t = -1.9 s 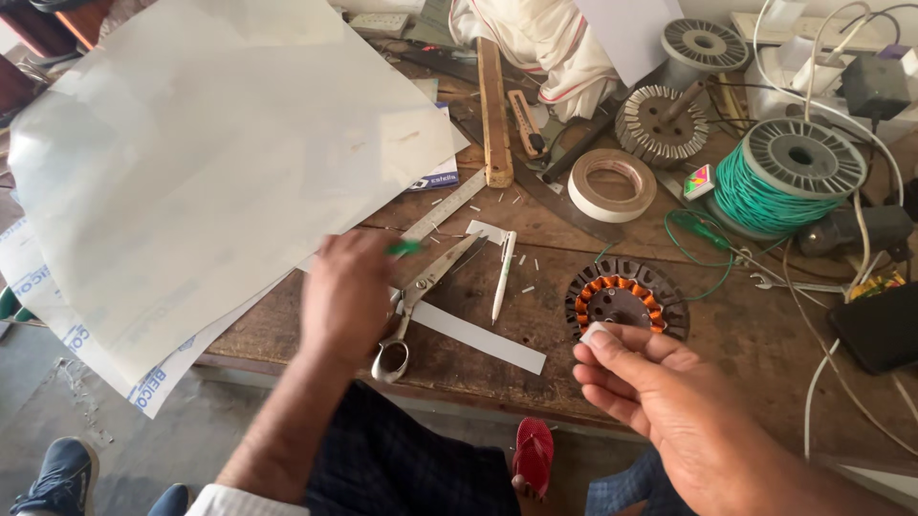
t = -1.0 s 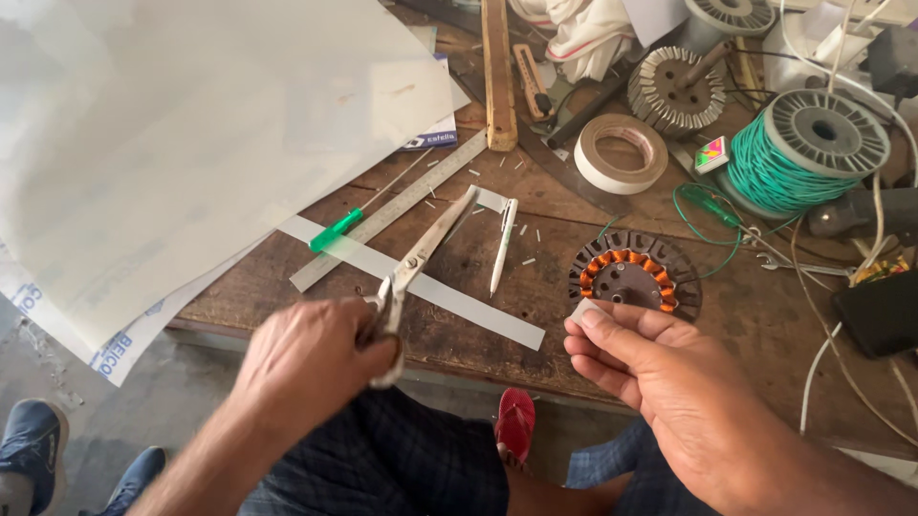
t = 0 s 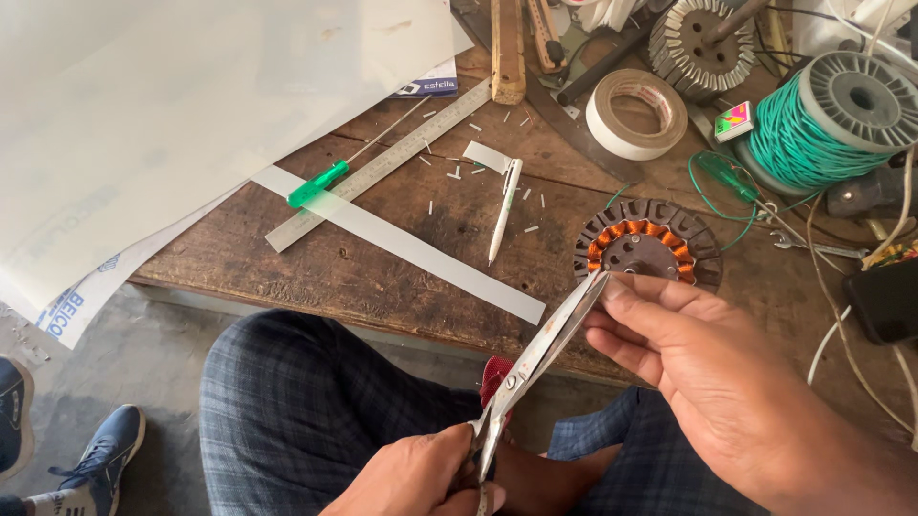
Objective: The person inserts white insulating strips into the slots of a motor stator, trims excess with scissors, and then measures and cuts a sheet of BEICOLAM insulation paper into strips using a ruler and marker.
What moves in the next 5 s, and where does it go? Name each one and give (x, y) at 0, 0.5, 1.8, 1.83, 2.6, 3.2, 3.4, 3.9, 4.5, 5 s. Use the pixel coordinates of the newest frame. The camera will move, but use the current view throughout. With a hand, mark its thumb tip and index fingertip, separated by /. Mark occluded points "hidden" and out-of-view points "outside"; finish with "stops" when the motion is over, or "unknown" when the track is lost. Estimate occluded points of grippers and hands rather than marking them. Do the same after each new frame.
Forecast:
metal scissors: (516, 381) (516, 384) (511, 383) (511, 383) (500, 371) (363, 218) stops
small white insulation piece: (601, 281) (600, 282) (598, 277) (598, 277) (594, 271) (645, 295) (686, 309) (807, 350) (800, 298) (763, 249)
left hand: (493, 496)/(469, 476) (495, 496)/(464, 475) (493, 478)/(478, 459) (492, 478)/(476, 460) (489, 466)/(474, 440) (565, 336)/(578, 271) (693, 354)/(726, 316) (831, 343)/(831, 332) (799, 323)/(795, 280) (762, 266)/(759, 236)
right hand: (623, 292)/(594, 301) (623, 294)/(596, 304) (610, 284)/(583, 298) (609, 284)/(582, 298) (610, 280)/(583, 286) (676, 287)/(629, 311) (708, 305)/(645, 327) (809, 348)/(772, 355) (854, 294)/(820, 311) (850, 250)/(829, 264)

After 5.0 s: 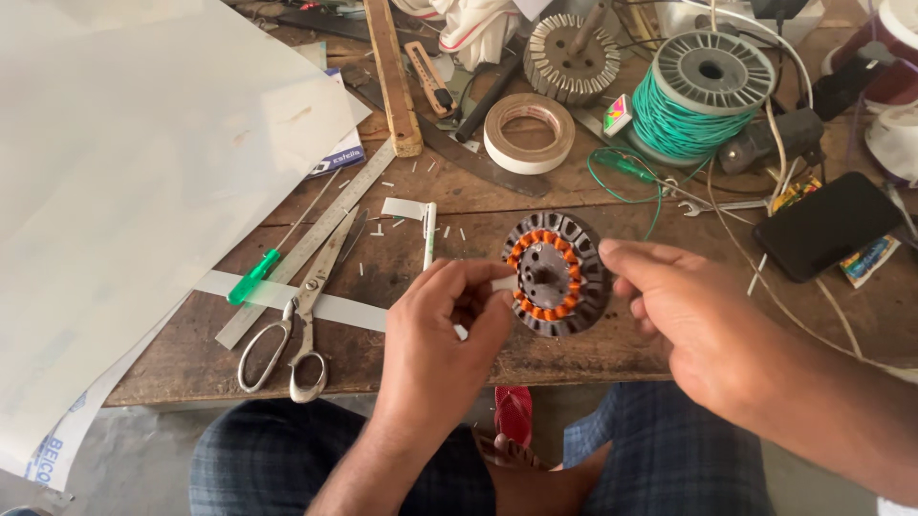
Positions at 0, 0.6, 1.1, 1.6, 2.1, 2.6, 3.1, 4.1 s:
small white insulation piece: (505, 284) (640, 220) (667, 225) (670, 221) (683, 217) (675, 225) hidden hidden
motor stator with copper windings: (554, 274) (582, 264) (587, 263) (579, 272) (580, 272) (580, 274) (583, 272) (564, 302)
left hand: (503, 299)/(504, 273) (644, 229)/(642, 209) (672, 233)/(664, 218) (665, 235)/(660, 207) (670, 222)/(666, 211) (670, 231)/(663, 219) (689, 220)/(686, 212) (584, 252)/(593, 226)
right hand: (615, 251)/(610, 264) (662, 237)/(643, 244) (679, 241)/(659, 247) (685, 241)/(663, 247) (691, 236)/(669, 242) (686, 243)/(665, 244) (703, 237)/(678, 244) (626, 194)/(614, 209)

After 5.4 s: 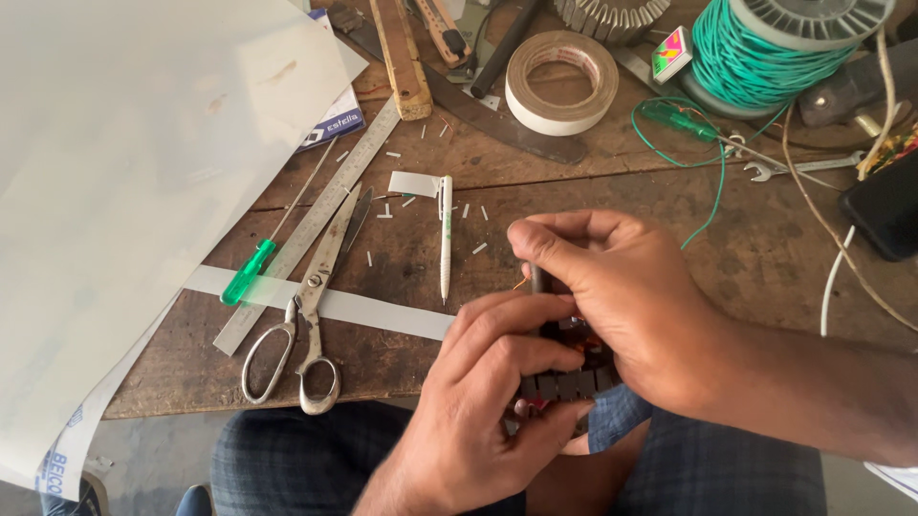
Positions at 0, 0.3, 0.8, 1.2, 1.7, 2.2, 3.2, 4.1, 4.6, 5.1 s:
small white insulation piece: hidden hidden hidden outside outside outside (765, 497) outside hidden hidden
motor stator with copper windings: (564, 365) (601, 375) (623, 468) (634, 426) (632, 428) (626, 416) (656, 364) (631, 390) (584, 503) outside
loose end of green wire: (713, 215) (713, 215) (713, 215) (699, 258) (700, 265) outside (727, 392) stops
left hand: (587, 409)/(570, 352) (589, 454)/(580, 420) outside outside/(748, 488) outside/(729, 499) (714, 489)/(702, 472) (696, 485)/(693, 445) outside outside outside
right hand: (535, 229)/(529, 234) (631, 283)/(613, 300) outside (752, 371)/(756, 394) (730, 363)/(736, 391) outside (766, 416)/(730, 415) outside/(733, 488) outside outside

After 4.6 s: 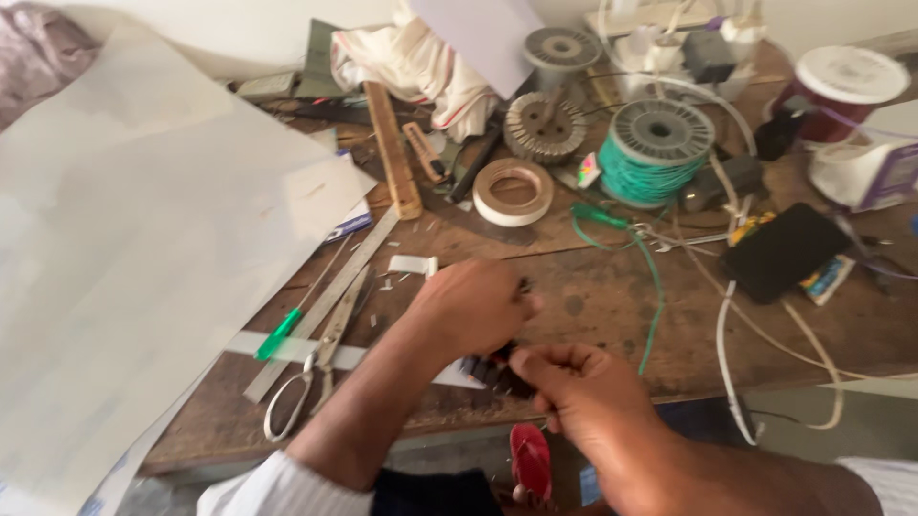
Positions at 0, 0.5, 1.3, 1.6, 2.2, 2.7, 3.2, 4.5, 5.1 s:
small white insulation piece: hidden hidden (354, 385) (434, 350) (394, 390) (317, 372) (332, 321) (434, 282) (508, 299)
motor stator with copper windings: (498, 365) (656, 271) (601, 254) stops
BEICOLAM printed insulation sheet: (115, 490) (115, 490) (115, 490) (115, 490) (89, 303) outside (43, 127) (319, 261) (314, 248)
white pen: (432, 268) (432, 268) (432, 268) (432, 268) (432, 268) (432, 268) (432, 268) hidden (535, 419)
large translucent white sheet: (158, 258) (158, 258) (158, 258) (158, 258) (128, 189) (49, 231) stops
left hand: (541, 306)/(510, 311) (667, 254)/(641, 252) (287, 393)/(282, 372) (72, 468)/(32, 434) outside outside outside (388, 354)/(393, 332) (478, 383)/(476, 370)
right hand: (524, 359)/(529, 371) (632, 383)/(621, 393) (374, 374)/(365, 385) (437, 343)/(428, 358) (400, 385)/(397, 392) (319, 366)/(320, 374) (336, 322)/(336, 331) (443, 278)/(430, 293) (515, 290)/(506, 304)

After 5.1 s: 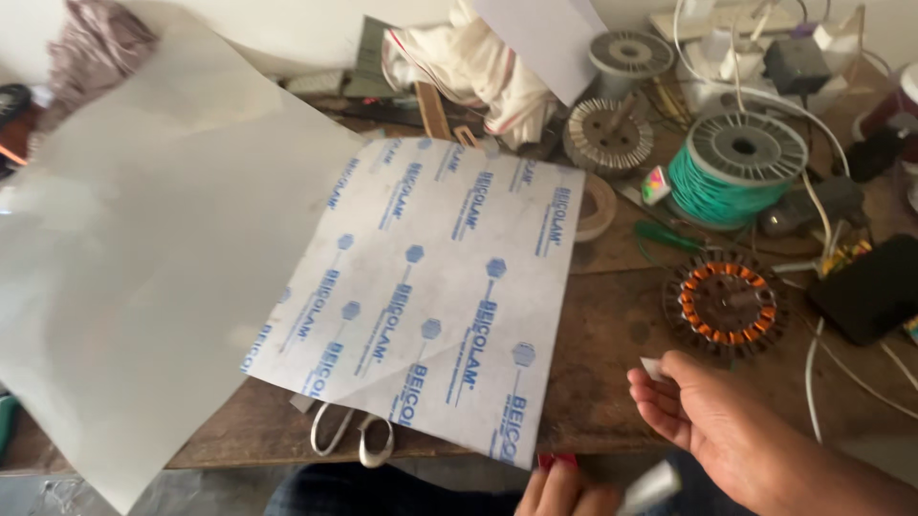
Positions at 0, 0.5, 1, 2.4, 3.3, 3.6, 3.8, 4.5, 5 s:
small white insulation piece: (653, 368) (623, 433) (577, 446) (579, 405) (583, 405) (583, 405) (584, 404) (585, 405) (582, 415)
BEICOLAM printed insulation sheet: (423, 291) (429, 304) (449, 300) (454, 282) stops
white pen: (645, 490) (497, 492) (533, 444) (545, 415) (549, 414) (548, 413) (549, 414) (550, 414) (522, 420)
left hand: (611, 462)/(605, 446) (518, 504)/(516, 476) (531, 475)/(556, 429) (564, 413)/(566, 403) (567, 414)/(569, 405) (566, 413)/(570, 402) (568, 412)/(570, 404) (568, 411)/(573, 403) (554, 388)/(553, 363)
right hand: (663, 360)/(649, 374) (640, 437)/(620, 443) (598, 448)/(596, 471) (609, 412)/(597, 446) (614, 415)/(600, 447) (613, 411)/(598, 444) (614, 410)/(599, 444) (612, 409)/(596, 445) (601, 414)/(589, 453)

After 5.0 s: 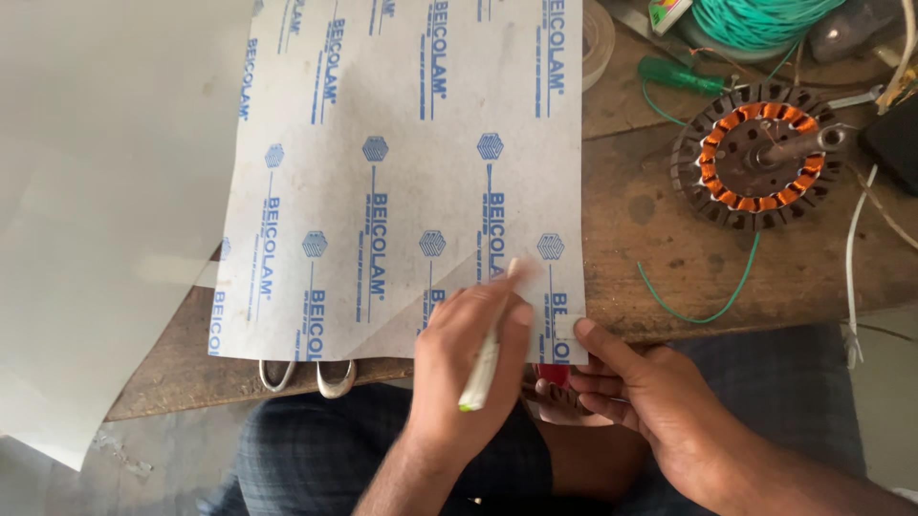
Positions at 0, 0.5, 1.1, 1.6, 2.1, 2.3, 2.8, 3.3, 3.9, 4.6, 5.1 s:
small white insulation piece: (567, 327) (569, 329) (571, 328) (571, 329) (574, 331) (579, 341) (592, 315) (576, 400) (588, 388) (579, 387) (578, 386)
BEICOLAM printed insulation sheet: (404, 172) (410, 173) (412, 173) (412, 174) (414, 173) (414, 181) (411, 292) (383, 394) (378, 362) stops
white pen: (488, 351) (515, 377) (521, 371) (521, 372) (500, 396) (527, 393) outside (516, 441) (538, 406) (531, 404) (530, 405)
left hand: (526, 310)/(524, 276) (550, 355)/(541, 332) (555, 347)/(548, 332) (556, 349)/(547, 336) (539, 346)/(530, 323) (564, 402)/(547, 341) outside/(538, 510) (549, 427)/(552, 400) (561, 394)/(568, 377) (552, 390)/(560, 377) (551, 392)/(559, 378)
right hand: (591, 325)/(577, 368) (592, 332)/(580, 372) (588, 327)/(576, 366) (590, 332)/(577, 364) (594, 333)/(583, 371) (606, 338)/(579, 373) (617, 319)/(594, 330) (597, 397)/(577, 421) (604, 395)/(580, 397) (593, 395)/(571, 396) (614, 385)/(575, 398)

